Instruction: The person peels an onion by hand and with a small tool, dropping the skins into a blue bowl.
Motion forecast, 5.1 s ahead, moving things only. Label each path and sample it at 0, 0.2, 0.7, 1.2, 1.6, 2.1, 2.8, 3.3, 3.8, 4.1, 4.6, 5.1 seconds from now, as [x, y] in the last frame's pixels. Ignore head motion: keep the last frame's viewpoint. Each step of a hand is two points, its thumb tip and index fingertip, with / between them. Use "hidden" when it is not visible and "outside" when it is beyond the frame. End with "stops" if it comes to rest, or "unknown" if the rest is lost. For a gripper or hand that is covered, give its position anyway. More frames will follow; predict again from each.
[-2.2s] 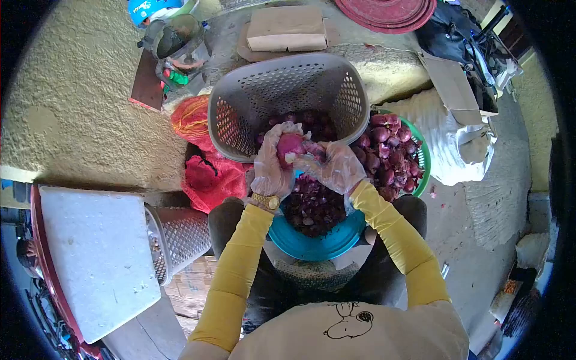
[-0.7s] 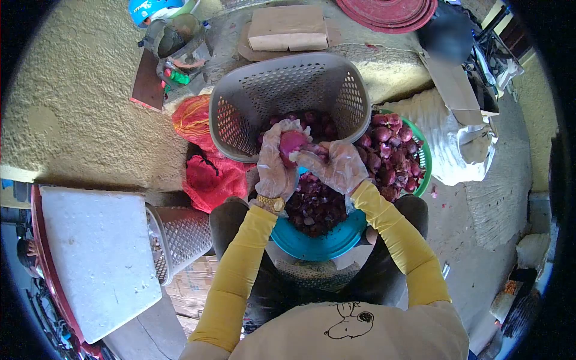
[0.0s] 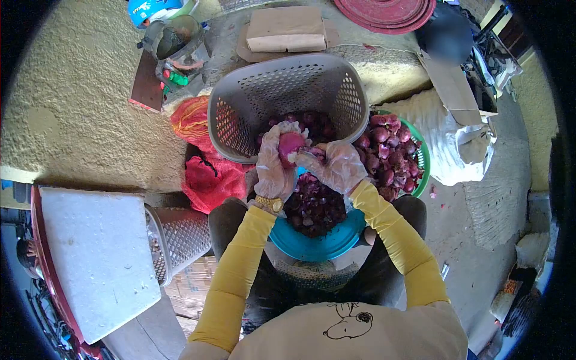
red onion: [292, 148] [293, 148] [291, 148] [293, 148] [294, 148] [289, 149] [296, 149] [280, 147] [280, 149] [290, 153] stops
small paring knife: [313, 151] [313, 150] [312, 155] [313, 150] [313, 153] [312, 150] [312, 155] [309, 166] [307, 179] [315, 152] [313, 153] [307, 174]
left hand: [274, 131]/[285, 126] [273, 131]/[284, 124] [274, 131]/[285, 126] [277, 132]/[288, 126] [279, 132]/[289, 126] [272, 129]/[284, 126] [292, 141]/[293, 126] [259, 128]/[277, 126] [261, 130]/[278, 129] [285, 140]/[290, 131] [297, 143]/[299, 132] [274, 135]/[288, 130]
right hand: [294, 164]/[316, 162] [297, 164]/[318, 159] [296, 169]/[316, 161] [301, 163]/[318, 153] [295, 166]/[314, 162] [298, 171]/[314, 151] [300, 166]/[311, 160] [298, 178]/[311, 169] [301, 197]/[326, 175] [300, 177]/[321, 148] [300, 170]/[323, 157] [300, 186]/[314, 171]

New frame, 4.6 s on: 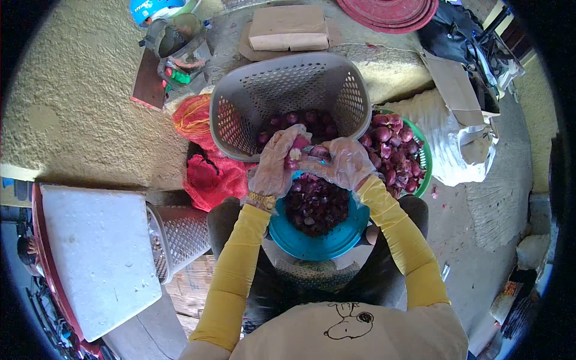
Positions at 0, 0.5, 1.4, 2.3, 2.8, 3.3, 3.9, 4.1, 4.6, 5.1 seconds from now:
red onion: [296, 150] [292, 149] [283, 148] [296, 152] [299, 152] [288, 146] [291, 148] [296, 150] [299, 151] [299, 153]
small paring knife: [316, 152] [310, 173] [308, 187] [315, 155] [313, 165] [308, 197] [310, 178] [315, 154] [315, 152] [315, 164]
left hand: [300, 141]/[302, 131] [277, 134]/[291, 129] [270, 132]/[274, 125] [302, 161]/[302, 131] [301, 159]/[303, 132] [278, 132]/[289, 125] [285, 136]/[292, 130] [303, 160]/[292, 128] [305, 163]/[300, 131] [302, 159]/[298, 133]
right hand: [303, 169]/[326, 156] [303, 184]/[316, 170] [303, 205]/[325, 182] [301, 174]/[318, 154] [306, 174]/[320, 165] [301, 201]/[319, 189] [300, 201]/[310, 178] [301, 175]/[320, 152] [302, 171]/[324, 154] [303, 174]/[320, 161]

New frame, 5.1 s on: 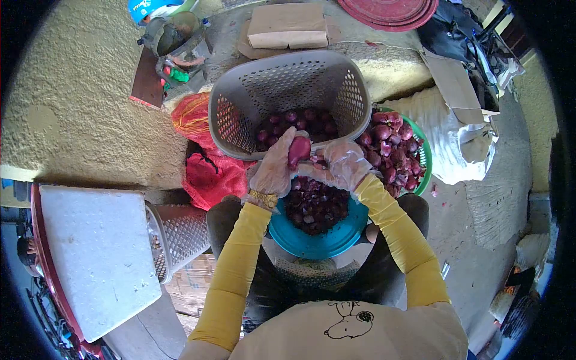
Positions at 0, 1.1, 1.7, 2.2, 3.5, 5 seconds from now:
red onion: [299, 151] [285, 141] [286, 143] [298, 151] stops
small paring knife: [315, 162] [308, 187] [311, 193] [319, 152] [316, 162] [320, 151]
left hand: [302, 158]/[297, 131] [270, 123]/[283, 123] [276, 131]/[284, 126] [288, 134]/[305, 132] [286, 130]/[301, 129] [292, 134]/[304, 132]
right hand: [303, 172]/[320, 160] [308, 204]/[310, 184] [311, 213]/[326, 188] [305, 178]/[324, 154] [303, 182]/[314, 163] [310, 166]/[326, 149]

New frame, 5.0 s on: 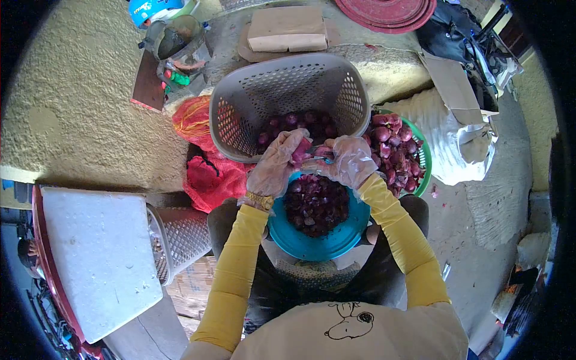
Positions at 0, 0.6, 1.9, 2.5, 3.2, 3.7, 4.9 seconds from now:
small paring knife: [320, 153] [316, 165] [321, 151] [315, 167] [322, 154] [321, 155] [317, 166]
left hand: [292, 137]/[304, 135] [300, 162]/[299, 130] [301, 150]/[303, 135] [297, 167]/[295, 127] [292, 133]/[309, 140] [292, 145]/[303, 134] [292, 136]/[305, 141]
right hand: [310, 169]/[326, 151] [307, 174]/[318, 159] [312, 161]/[325, 151] [306, 180]/[326, 169] [308, 177]/[326, 151] [311, 174]/[324, 151] [305, 183]/[322, 163]

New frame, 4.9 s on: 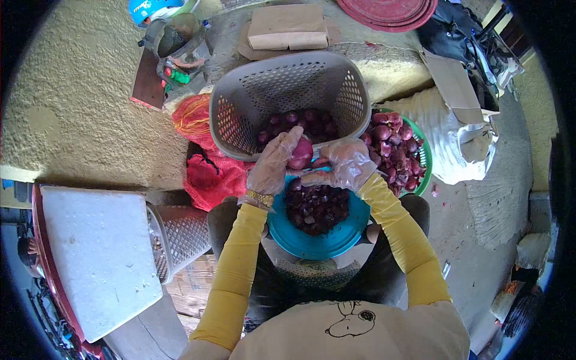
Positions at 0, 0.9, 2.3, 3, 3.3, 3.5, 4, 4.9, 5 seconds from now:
red onion: [301, 153] [302, 154] [298, 158] [298, 156] [293, 153] [290, 153] [297, 155] [289, 150] [292, 149]
small paring knife: [318, 164] [319, 157] [319, 155] [317, 164] [309, 178] [309, 173] [316, 156] [307, 184] [306, 181]
left hand: [292, 134]/[306, 139] [298, 135]/[301, 150] [293, 132]/[308, 140] [300, 151]/[300, 135] [285, 134]/[295, 129] [300, 154]/[283, 124] [297, 154]/[295, 129] [275, 127]/[290, 130] [283, 132]/[288, 131]
right hand: [305, 181]/[322, 161] [310, 169]/[317, 155] [306, 181]/[323, 158] [302, 178]/[308, 156] [303, 194]/[312, 177] [301, 193]/[311, 169] [305, 179]/[325, 154] [304, 198]/[323, 182] [302, 199]/[319, 183]

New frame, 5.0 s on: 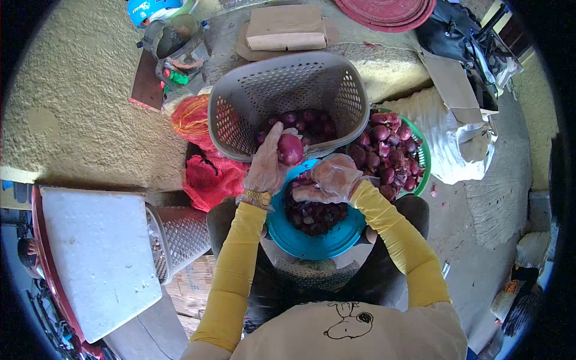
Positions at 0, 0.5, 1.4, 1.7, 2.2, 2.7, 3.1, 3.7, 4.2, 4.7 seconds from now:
small paring knife: [304, 182] [316, 160] [318, 151] [315, 162] [305, 189] [318, 151] [318, 150] [316, 163] [311, 191] [316, 190]
left hand: [281, 133]/[286, 131] [294, 143]/[291, 133] [297, 147]/[299, 129] [290, 134]/[300, 133] [275, 129]/[287, 124] [294, 145]/[291, 130] [300, 158]/[297, 130] [299, 158]/[294, 128] [302, 161]/[286, 122] [282, 134]/[291, 126]
right hand: [300, 199]/[318, 183] [303, 186]/[312, 163] [310, 166]/[318, 152] [307, 172]/[314, 155] [302, 193]/[326, 183] [303, 174]/[322, 152] [307, 167]/[326, 152] [303, 173]/[306, 157] [307, 199]/[325, 185] [317, 198]/[327, 194]

